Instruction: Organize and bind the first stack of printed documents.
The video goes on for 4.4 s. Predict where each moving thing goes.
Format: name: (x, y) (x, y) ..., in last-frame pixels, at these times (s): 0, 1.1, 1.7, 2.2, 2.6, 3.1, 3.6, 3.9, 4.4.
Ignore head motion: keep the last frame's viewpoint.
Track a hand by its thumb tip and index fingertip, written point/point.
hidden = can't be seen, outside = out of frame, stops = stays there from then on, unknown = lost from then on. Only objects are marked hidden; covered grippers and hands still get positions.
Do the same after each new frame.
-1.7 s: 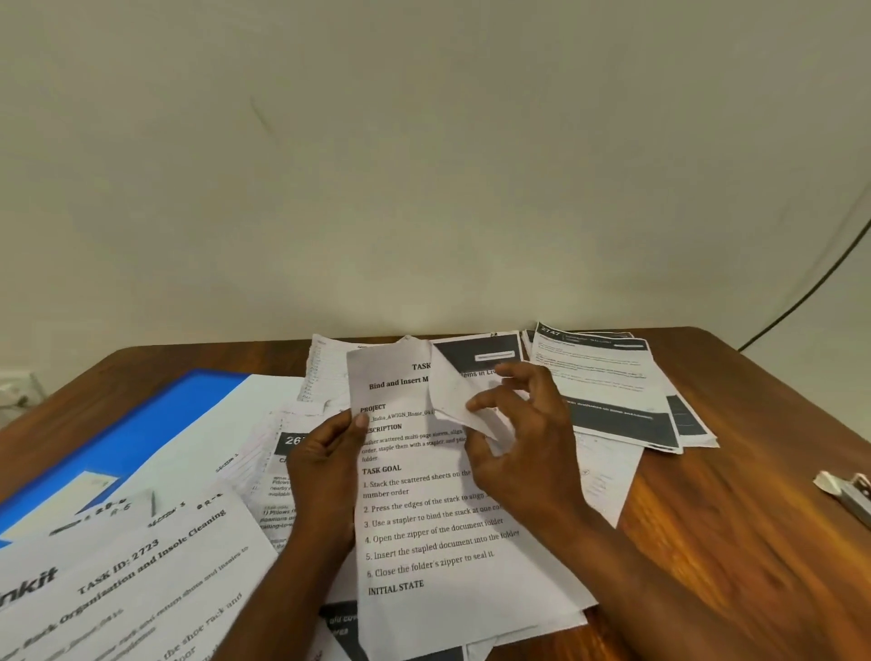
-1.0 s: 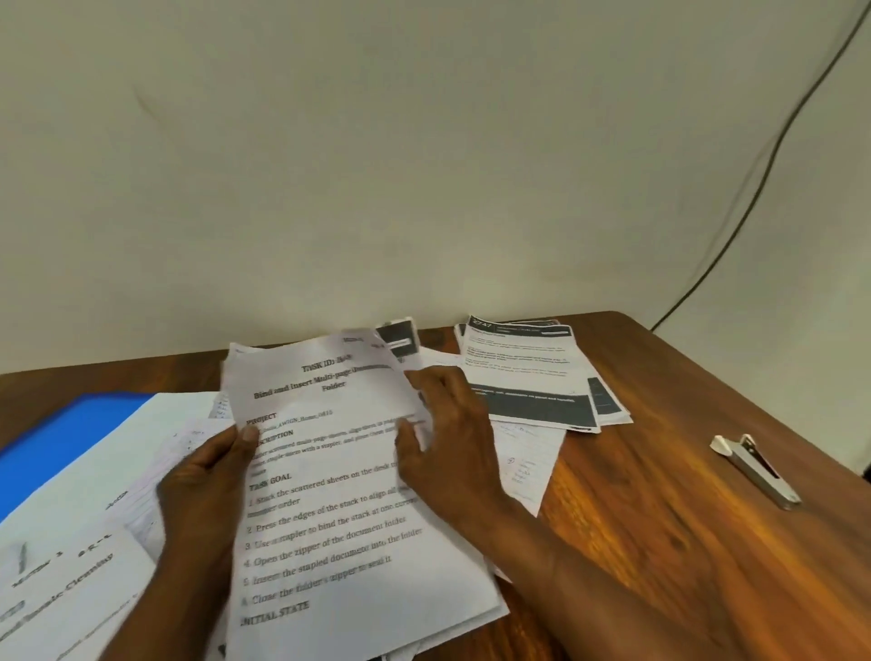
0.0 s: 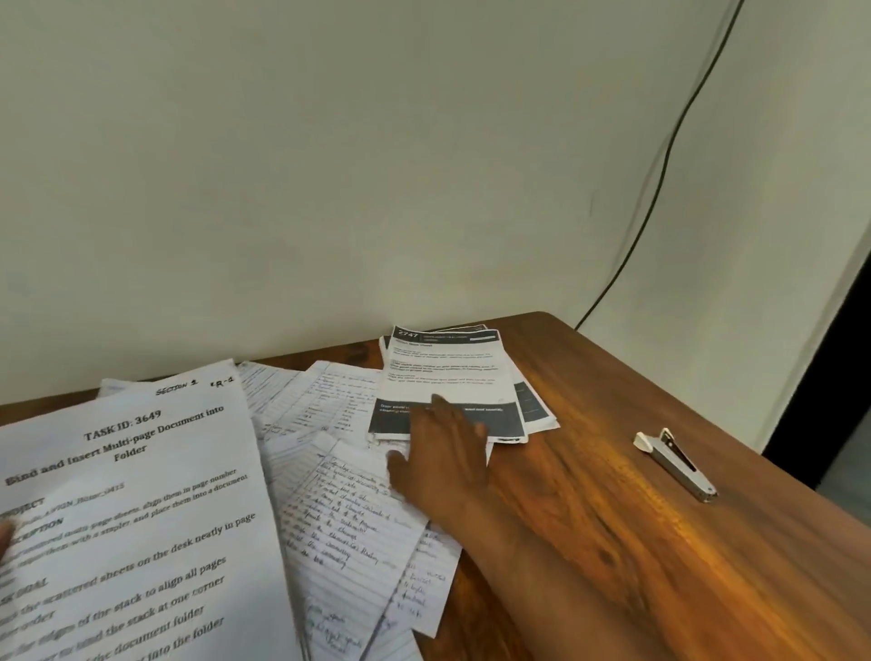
dark-banded sheet numbered 2747: (449, 382) hidden hidden hidden hidden hidden (436, 532) (438, 503) (419, 484)

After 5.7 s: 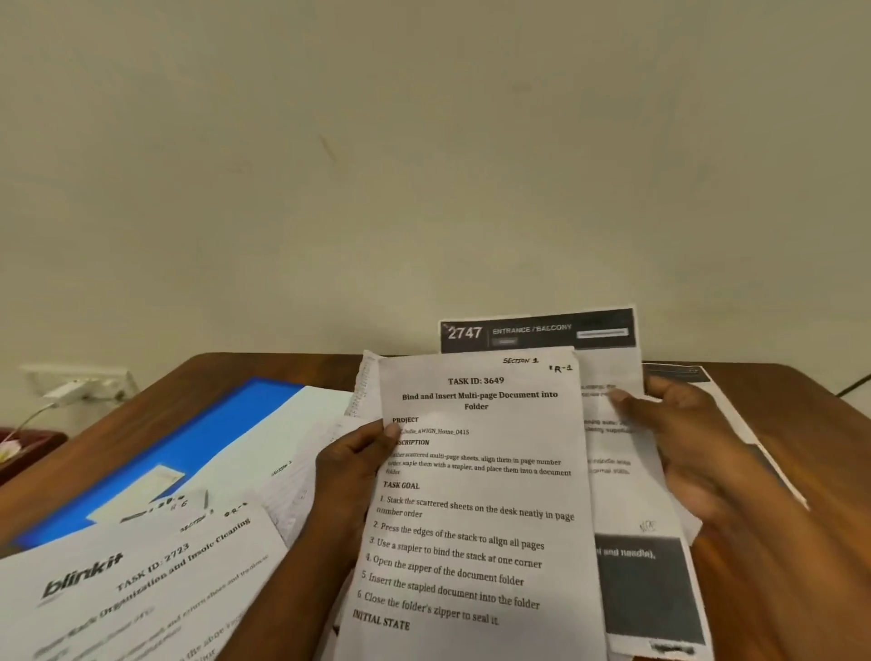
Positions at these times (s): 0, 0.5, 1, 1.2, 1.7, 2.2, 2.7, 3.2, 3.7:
printed stack headed Task ID 3649: (479, 511) (482, 507) (486, 512) (486, 507) (498, 503) (495, 502) (435, 481) (444, 486) (447, 483)
dark-banded sheet numbered 2747: (612, 470) (590, 494) hidden hidden hidden hidden hidden hidden hidden
WS 14 cover sheet bundle: (714, 402) (714, 402) (714, 402) (714, 402) (714, 402) (714, 402) (714, 402) (671, 425) (666, 433)
left hand: (401, 431)/(408, 428) (399, 433)/(400, 427) (401, 433)/(403, 427) (398, 431)/(402, 426) (418, 434)/(427, 431) (424, 447)/(435, 440) (378, 442)/(389, 436) (385, 447)/(395, 444) (385, 447)/(394, 444)
right hand: (607, 396)/(598, 381) (563, 437)/(538, 414) (565, 376)/(535, 395) (532, 444)/(526, 420) (548, 432)/(548, 408) (546, 441)/(535, 412) (681, 450)/(706, 433) (690, 470)/(747, 461) (730, 483)/(740, 472)

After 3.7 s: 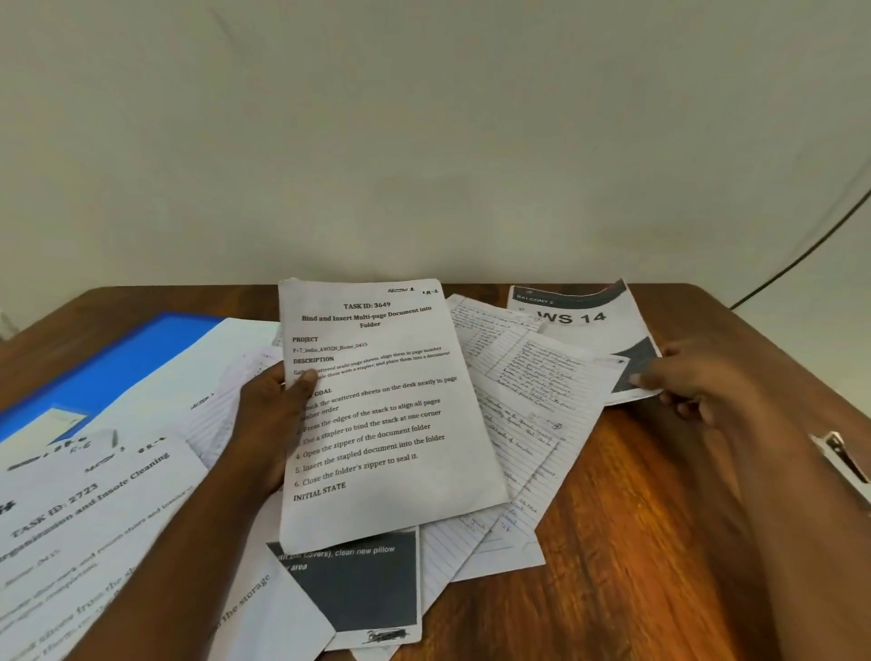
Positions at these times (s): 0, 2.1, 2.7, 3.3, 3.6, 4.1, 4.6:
printed stack headed Task ID 3649: (381, 405) (333, 371) (246, 380) (222, 419) (218, 423) (223, 419) (241, 419)
WS 14 cover sheet bundle: (585, 341) (659, 269) (540, 454) (544, 469) (508, 443) stops
dark-banded pillow cover task sheet: (361, 579) (361, 579) (361, 579) (361, 579) (361, 579) (352, 509) (362, 515)
left hand: (314, 374)/(324, 370) (272, 364)/(281, 352) (182, 364)/(192, 350) (157, 393)/(166, 385) (154, 394)/(163, 387) (165, 392)/(171, 381) (183, 387)/(192, 377)
right hand: (636, 385)/(645, 376) (719, 300)/(736, 298) (514, 452)/(544, 377) (431, 545)/(442, 439) (335, 628)/(332, 515) (371, 600)/(391, 539) (377, 568)/(374, 460)

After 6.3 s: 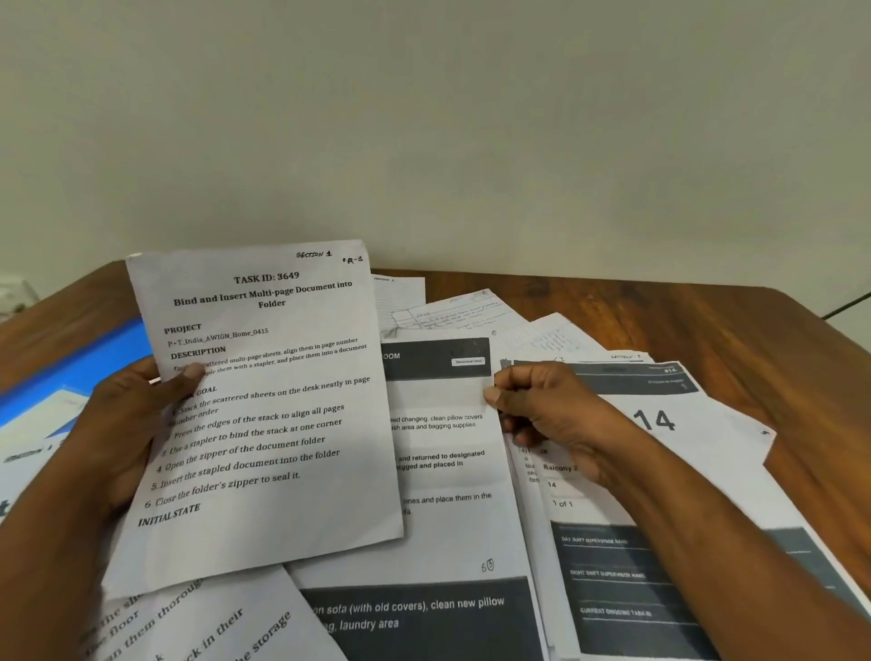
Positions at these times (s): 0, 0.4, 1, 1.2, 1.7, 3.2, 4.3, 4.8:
printed stack headed Task ID 3649: (261, 406) (261, 405) (301, 407) (332, 405) (377, 383) (440, 400) (432, 384) (465, 429)
dark-banded pillow cover task sheet: (435, 511) (434, 501) (466, 443) (500, 425) (541, 360) hidden hidden hidden
left hand: (204, 369)/(216, 357) (202, 370)/(214, 355) (233, 363)/(249, 352) (266, 355)/(280, 345) (317, 347)/(348, 335) (357, 348)/(344, 310) (364, 345)/(377, 341) (397, 376)/(409, 368)
right hand: (488, 400)/(490, 405) (489, 395)/(488, 401) (471, 374)/(470, 360) (508, 331)/(502, 320) (586, 251)/(559, 249) (514, 276)/(496, 267) (511, 333)/(509, 305) (567, 324)/(576, 312)

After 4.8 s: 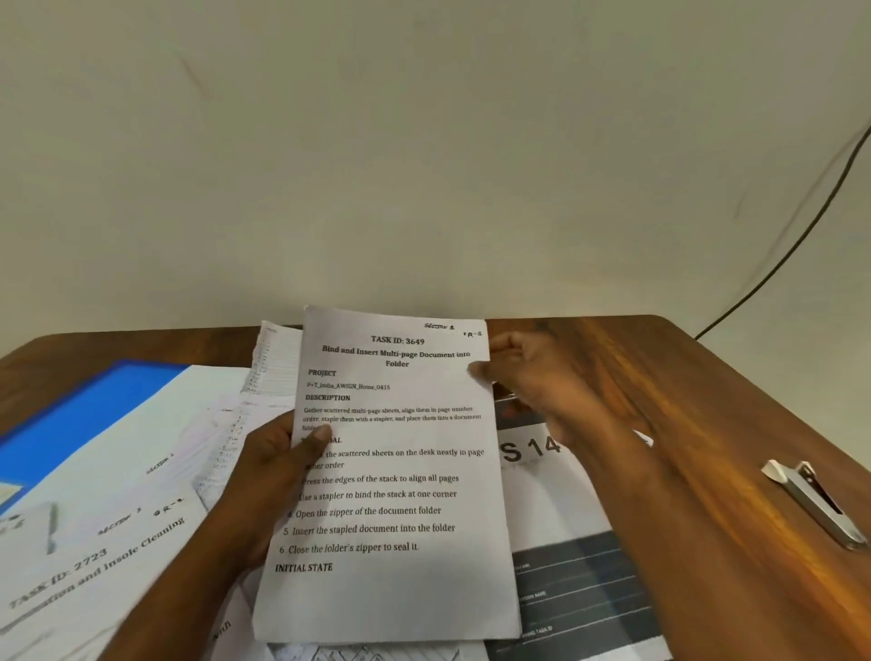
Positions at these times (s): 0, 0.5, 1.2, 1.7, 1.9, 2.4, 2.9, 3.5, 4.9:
printed stack headed Task ID 3649: (392, 470) (400, 479) (393, 475) (391, 461) (380, 452) (384, 457) (348, 451) (327, 447) (253, 399)
WS 14 cover sheet bundle: (572, 511) (572, 511) (572, 511) (572, 511) (572, 511) (572, 511) (572, 511) (552, 526) (567, 520)
dark-banded pillow cover task sheet: hidden hidden hidden (460, 316) (447, 300) (422, 320) (426, 287) hidden hidden
left hand: (327, 429)/(340, 420) (335, 440)/(349, 430) (329, 437)/(342, 430) (324, 432)/(336, 418) (320, 427)/(332, 412) (317, 426)/(330, 413) (294, 427)/(309, 407) (285, 423)/(307, 408) (211, 407)/(211, 394)
right hand: (470, 369)/(479, 357) (470, 364)/(487, 334) (430, 399)/(433, 360) (443, 343)/(462, 328) (421, 348)/(441, 319) (409, 363)/(432, 319) (465, 333)/(468, 341) (551, 421)/(571, 406) (566, 423)/(575, 408)

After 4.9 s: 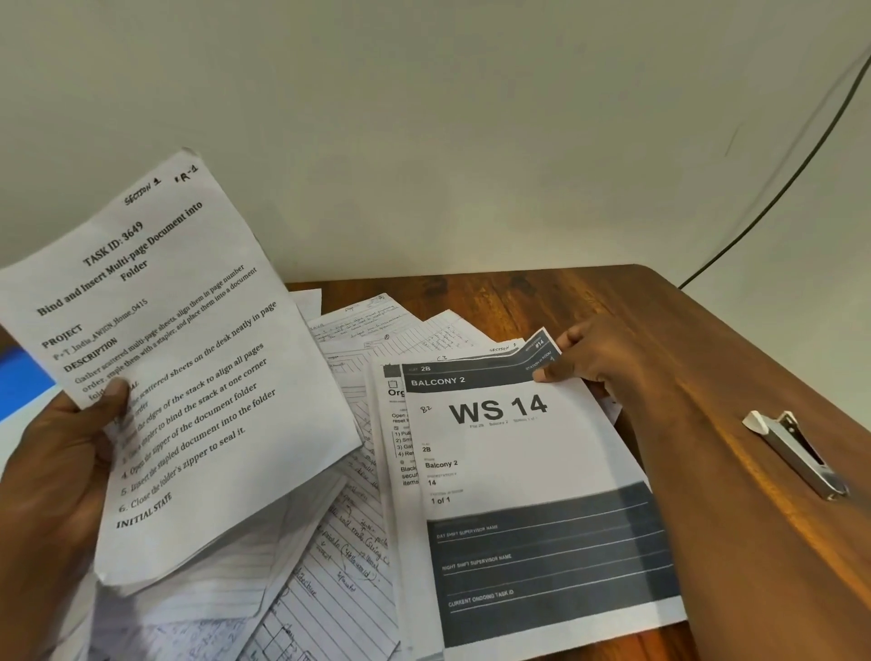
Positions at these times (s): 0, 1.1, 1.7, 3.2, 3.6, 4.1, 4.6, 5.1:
printed stack headed Task ID 3649: (184, 368) (184, 369) (120, 346) outside outside outside outside outside
WS 14 cover sheet bundle: (533, 484) (549, 510) (541, 509) (528, 428) hidden hidden hidden hidden
printed sheet headed Task ID 2723: outside outside outside outside outside outside outside (177, 611)
left hand: (124, 379)/(135, 365) (119, 379)/(137, 360) (71, 387)/(66, 359) outside outside outside outside unknown
right hand: (536, 382)/(547, 365) (569, 417)/(564, 387) (525, 400)/(540, 376) (284, 464)/(328, 382) (265, 485)/(324, 398) (158, 592)/(215, 466) (123, 647)/(141, 552) (183, 541)/(216, 459)

